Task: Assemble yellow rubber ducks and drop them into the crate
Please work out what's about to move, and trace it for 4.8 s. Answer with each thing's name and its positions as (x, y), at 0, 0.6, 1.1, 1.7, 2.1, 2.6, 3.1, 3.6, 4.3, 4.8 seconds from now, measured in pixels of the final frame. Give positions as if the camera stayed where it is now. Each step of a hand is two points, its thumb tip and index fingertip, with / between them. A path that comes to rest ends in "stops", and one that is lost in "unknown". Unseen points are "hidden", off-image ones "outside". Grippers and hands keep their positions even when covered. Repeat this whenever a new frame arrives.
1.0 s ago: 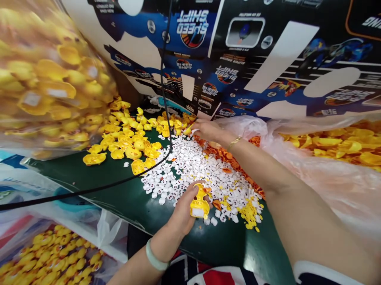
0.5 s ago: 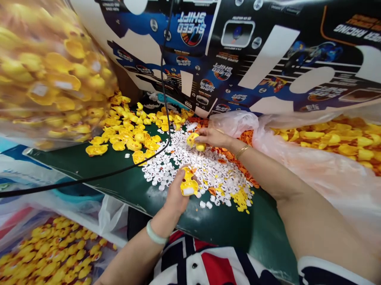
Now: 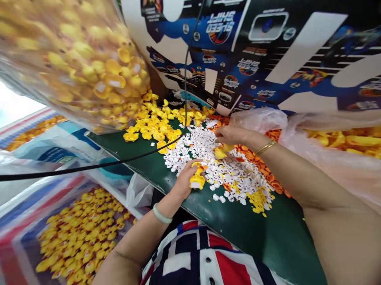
yellow duck half with white insert: (198, 177) (193, 178) (185, 176) (197, 183) (200, 188) (206, 193) (216, 192) (217, 188) (211, 201) hidden
yellow duck shell half: hidden hidden hidden (210, 178) (206, 182) (211, 189) (219, 187) (220, 186) (215, 199) hidden
yellow duck shell half: hidden (177, 144) (189, 135) stops
left hand: (196, 165)/(200, 161) (194, 166)/(200, 162) (182, 164)/(188, 162) (190, 161)/(206, 166) (193, 165)/(209, 170) (211, 175)/(215, 172) (220, 199)/(218, 176) (223, 189)/(215, 170) (212, 179)/(212, 183) unknown
right hand: (212, 144)/(214, 143) (181, 146)/(177, 141) unknown

